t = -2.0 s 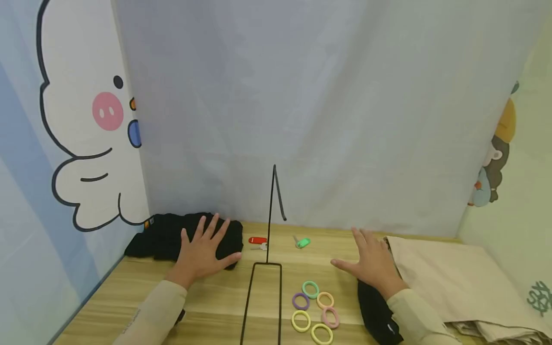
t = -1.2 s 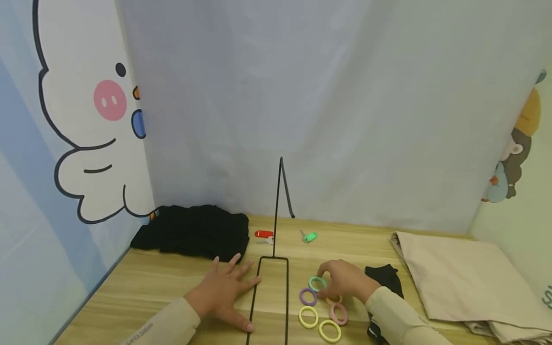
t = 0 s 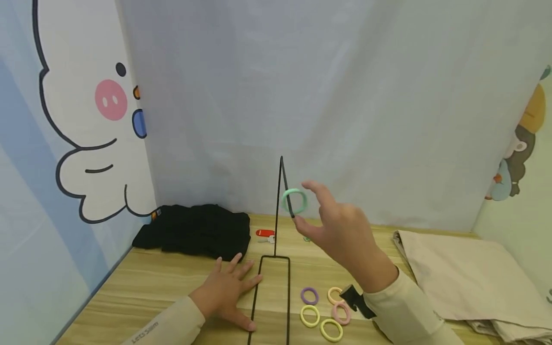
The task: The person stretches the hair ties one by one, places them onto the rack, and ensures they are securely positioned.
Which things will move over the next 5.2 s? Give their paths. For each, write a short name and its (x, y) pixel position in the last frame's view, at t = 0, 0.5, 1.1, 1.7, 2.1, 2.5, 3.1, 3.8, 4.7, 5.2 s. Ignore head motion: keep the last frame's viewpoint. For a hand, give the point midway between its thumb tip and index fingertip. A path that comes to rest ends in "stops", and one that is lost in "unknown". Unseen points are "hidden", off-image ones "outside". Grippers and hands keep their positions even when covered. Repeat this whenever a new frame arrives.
mint green hair tie: (295, 201) (285, 189) stops
purple hair tie: (310, 296) (310, 296) (310, 296) (310, 295) (310, 287) (305, 283) (299, 269) (293, 211) (286, 191) (286, 191)
right hand: (295, 201) (304, 255) (310, 289) (310, 290) (306, 282) (302, 278) (296, 266) (291, 212) (297, 230) (308, 258)

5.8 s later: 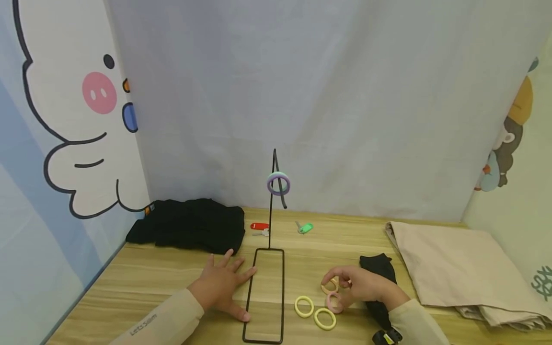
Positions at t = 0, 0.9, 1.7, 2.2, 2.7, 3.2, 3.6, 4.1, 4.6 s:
pink hair tie: (334, 303) (333, 303) (315, 293) (303, 280) (295, 253) (286, 208) (280, 191) stops
right hand: (321, 287) (327, 297) (309, 287) (298, 275) (289, 250) (283, 207) (282, 196) (295, 207) (304, 229)

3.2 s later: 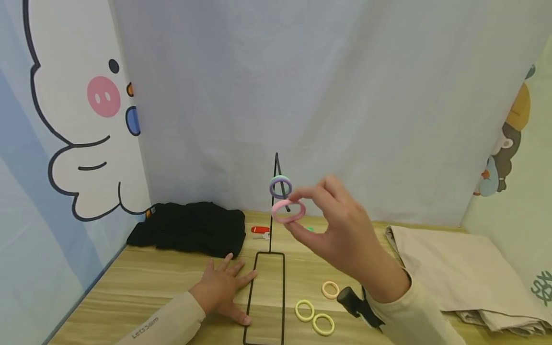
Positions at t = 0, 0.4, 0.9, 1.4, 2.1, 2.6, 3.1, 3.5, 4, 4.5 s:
pink hair tie: (288, 211) (282, 194) stops
pale orange hair tie: (330, 289) (330, 289) (330, 289) (330, 289) (330, 289) (330, 289) (328, 291) (317, 283) (303, 275) (297, 244)
right hand: (285, 210) (284, 199) (296, 210) (305, 232) (315, 267) (323, 284) (322, 287) (311, 280) (297, 271) (295, 238)

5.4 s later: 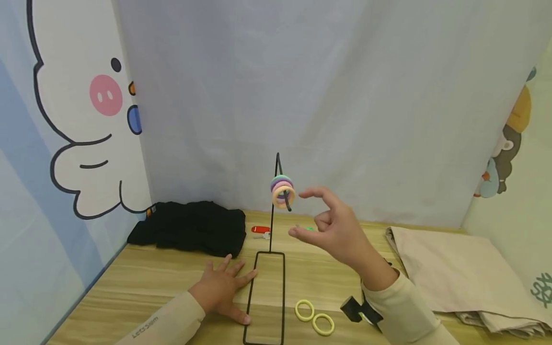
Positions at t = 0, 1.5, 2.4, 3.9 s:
yellow hair tie: (304, 310) (304, 310) (303, 305) (284, 200)
right hand: (290, 213) (304, 293) (299, 300) (287, 212)

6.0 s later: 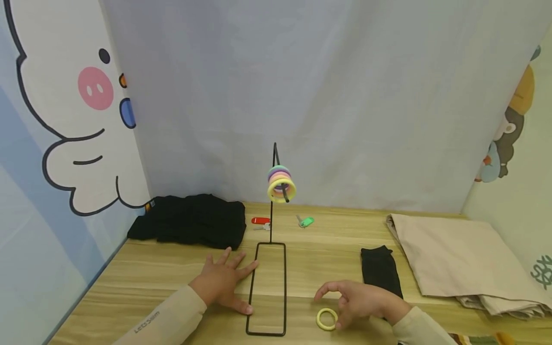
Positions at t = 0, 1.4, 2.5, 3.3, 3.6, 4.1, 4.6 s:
yellow hair tie: (327, 319) (324, 312) (316, 302) (311, 289) (308, 285) (302, 278) (297, 272)
right hand: (319, 305) (318, 307) (310, 297) (305, 287) (303, 282) (297, 275) (293, 270)

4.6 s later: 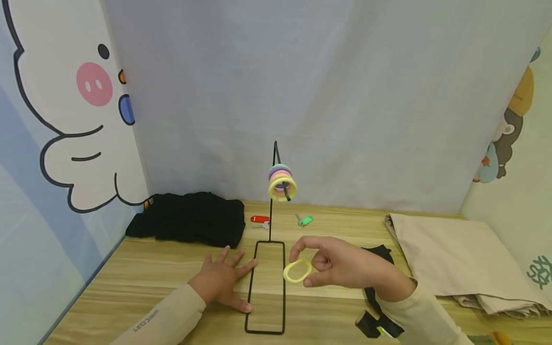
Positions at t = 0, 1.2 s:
yellow hair tie: (297, 271) (297, 243)
right hand: (293, 269) (293, 243)

